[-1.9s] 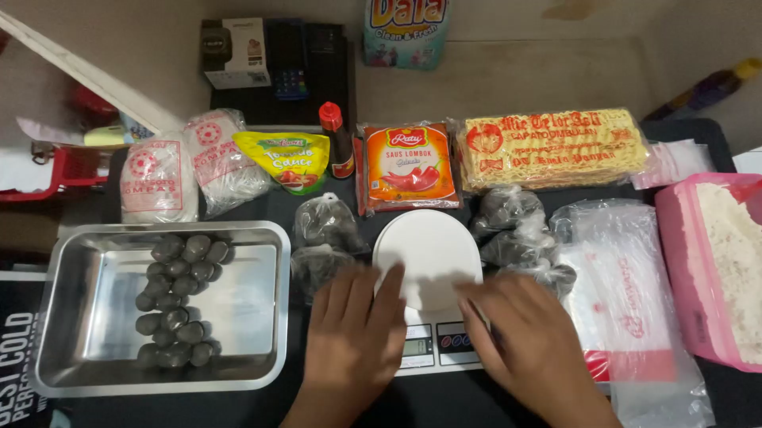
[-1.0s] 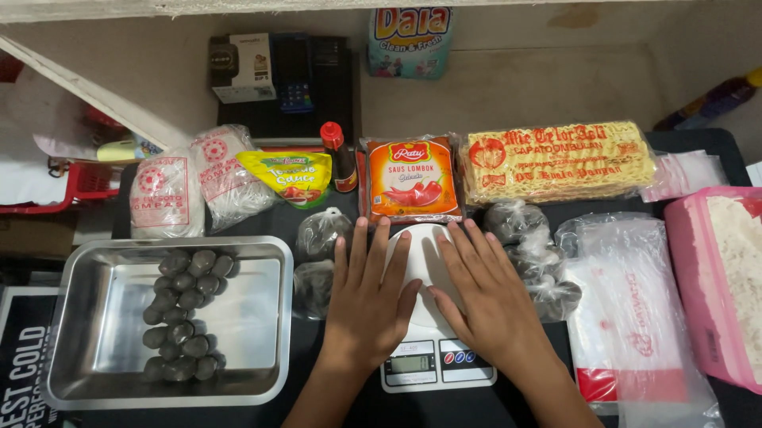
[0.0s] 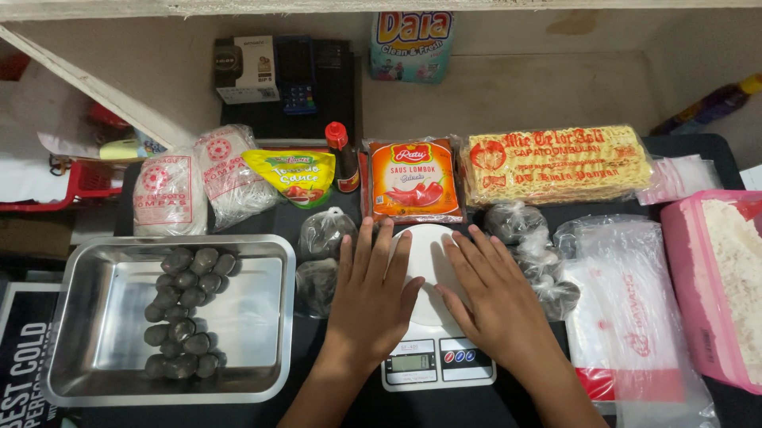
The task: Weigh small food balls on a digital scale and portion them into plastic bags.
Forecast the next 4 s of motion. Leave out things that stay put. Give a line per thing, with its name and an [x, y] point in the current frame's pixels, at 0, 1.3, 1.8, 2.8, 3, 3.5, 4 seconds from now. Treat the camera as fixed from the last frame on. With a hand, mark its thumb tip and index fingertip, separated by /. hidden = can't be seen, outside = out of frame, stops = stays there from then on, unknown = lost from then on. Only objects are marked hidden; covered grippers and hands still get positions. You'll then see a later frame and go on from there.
clear plastic bag: [637, 315] [631, 303] [585, 237] [458, 255] [459, 255] [470, 253] [457, 267]
left hand: [421, 276]/[409, 236] [409, 276]/[408, 252] [409, 277]/[413, 255] [367, 264]/[367, 235] [365, 264]/[366, 234] [357, 270]/[341, 233] [337, 259]/[342, 264]
right hand: [441, 291]/[445, 242] [606, 271]/[602, 278] [568, 264]/[567, 260] [575, 261]/[573, 261] [569, 260]/[574, 258] [590, 254]/[596, 256] [609, 267]/[590, 244]

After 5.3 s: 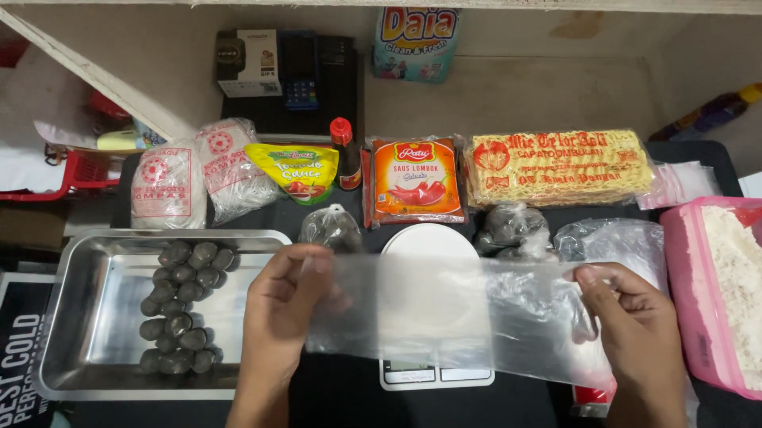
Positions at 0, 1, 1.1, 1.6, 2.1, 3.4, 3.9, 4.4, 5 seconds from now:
clear plastic bag: [452, 317] [472, 319] [468, 313] [458, 286] [437, 200] [421, 223] [416, 224] [419, 227] [422, 226]
left hand: [323, 261]/[330, 259] [330, 274]/[340, 290] [354, 290]/[338, 274] [317, 256]/[318, 256] [307, 287]/[306, 285] [413, 331]/[399, 288] [405, 317]/[405, 309] [400, 315]/[406, 304] [400, 314]/[401, 304]
right hand: [584, 275]/[568, 281] [602, 270]/[590, 279] [600, 266]/[588, 277] [597, 288]/[592, 239] [639, 238]/[676, 169] [465, 311]/[477, 276] [456, 319]/[463, 295] [459, 326]/[457, 304] [457, 326]/[451, 300]

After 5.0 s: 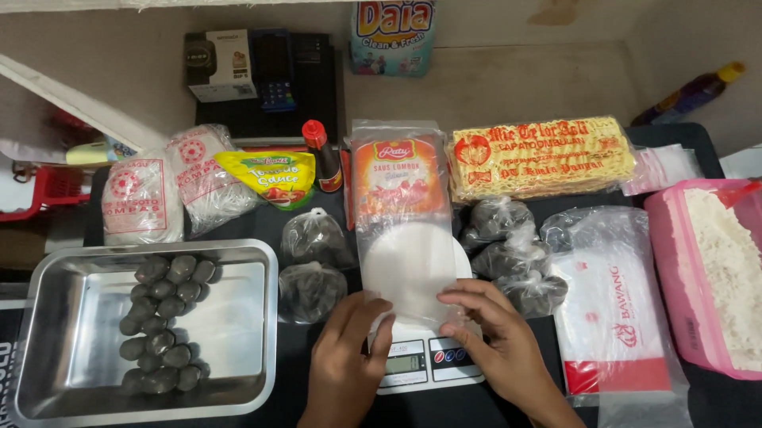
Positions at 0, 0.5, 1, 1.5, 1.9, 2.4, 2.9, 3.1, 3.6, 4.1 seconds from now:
clear plastic bag: [405, 226] [406, 224] [403, 224] [404, 240] [406, 241] [403, 226] [406, 228] [400, 256] [407, 261] [411, 239]
left hand: [387, 318]/[387, 308] [374, 321]/[378, 313] [366, 316]/[372, 307] [365, 320]/[374, 318] [412, 352]/[380, 318] [375, 316]/[367, 326] [375, 313]/[378, 311] [362, 311]/[373, 307] [366, 328]/[369, 323] [391, 321]/[395, 317]
right hand: [445, 327]/[438, 300] [458, 310]/[463, 308] [442, 321]/[441, 317] [458, 315]/[455, 320] [439, 342]/[468, 301] [473, 304]/[481, 303] [454, 314]/[451, 305] [437, 337]/[430, 349] [439, 357]/[456, 338] [470, 314]/[472, 310]

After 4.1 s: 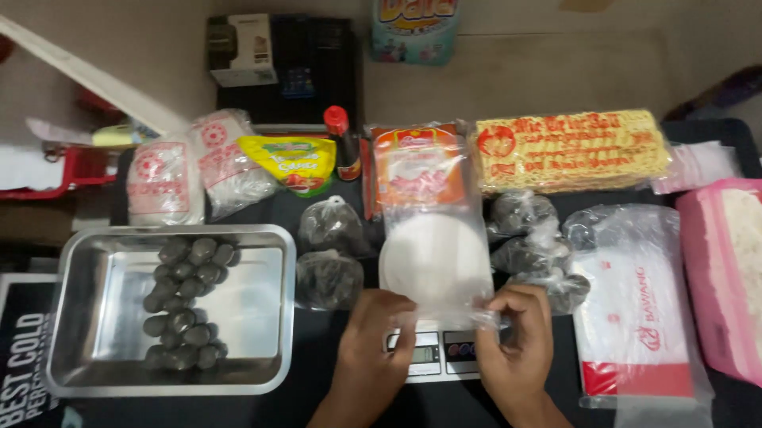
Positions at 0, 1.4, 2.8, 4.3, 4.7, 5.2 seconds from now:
clear plastic bag: [431, 232] [419, 263] [429, 257] [437, 261] [434, 263] [435, 243]
left hand: [407, 313]/[412, 310] [394, 315]/[400, 320] [410, 333]/[420, 326] [390, 305]/[380, 286] [430, 344]/[401, 304] [419, 311]/[430, 297]
right hand: [488, 310]/[491, 307] [490, 326]/[483, 335] [489, 306]/[502, 327] [500, 341]/[499, 277] [484, 318]/[511, 291] [485, 301]/[504, 282]

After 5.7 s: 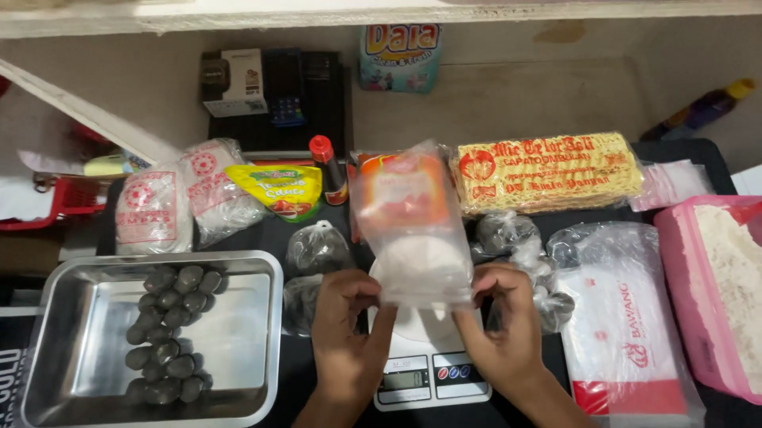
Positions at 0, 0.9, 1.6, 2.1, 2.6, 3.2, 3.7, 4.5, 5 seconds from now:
clear plastic bag: [413, 228] [406, 271] [408, 257] [418, 243] [414, 242] [411, 291] [401, 278] [417, 254] [406, 260]
left hand: [388, 300]/[378, 292] [385, 301]/[387, 306] [388, 322]/[385, 302] [389, 307]/[397, 301] [380, 301]/[371, 287] [386, 314]/[397, 314] [376, 304]/[379, 302] [397, 314]/[406, 288] [376, 311]/[384, 298]
right hand: [459, 300]/[480, 289] [472, 302]/[472, 316] [454, 301]/[472, 318] [464, 293]/[484, 296] [465, 302]/[474, 286] [455, 304]/[449, 303] [456, 311]/[452, 322] [463, 297]/[477, 294] [449, 330]/[467, 303]

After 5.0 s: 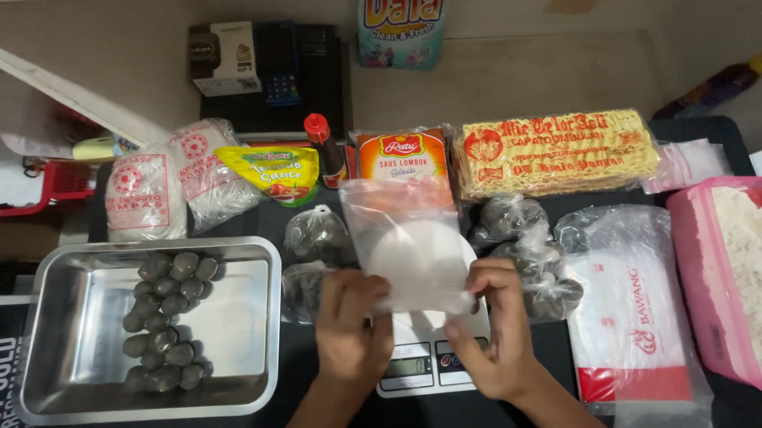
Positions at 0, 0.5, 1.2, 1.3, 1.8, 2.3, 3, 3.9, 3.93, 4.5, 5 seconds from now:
clear plastic bag: [407, 247] [461, 263] [410, 250] [410, 249] [421, 246] [430, 289] [431, 293] [410, 281] [417, 286] [444, 274] [414, 243]
left hand: [376, 300]/[385, 287] [392, 311]/[405, 305] [411, 308]/[391, 296] [409, 307]/[400, 297] [394, 286]/[390, 282] [409, 317]/[409, 330] [414, 335]/[416, 306] [378, 306]/[365, 293] [376, 308]/[366, 291] [388, 309]/[405, 300] [385, 309]/[390, 290]
right hand: [452, 320]/[472, 292] [539, 249]/[557, 220] [477, 274]/[482, 264] [478, 270]/[483, 263] [477, 276]/[471, 274] [478, 276]/[469, 279] [471, 294]/[481, 290] [456, 324]/[469, 314] [453, 334]/[465, 313] [532, 267]/[538, 234] [468, 292]/[477, 281]

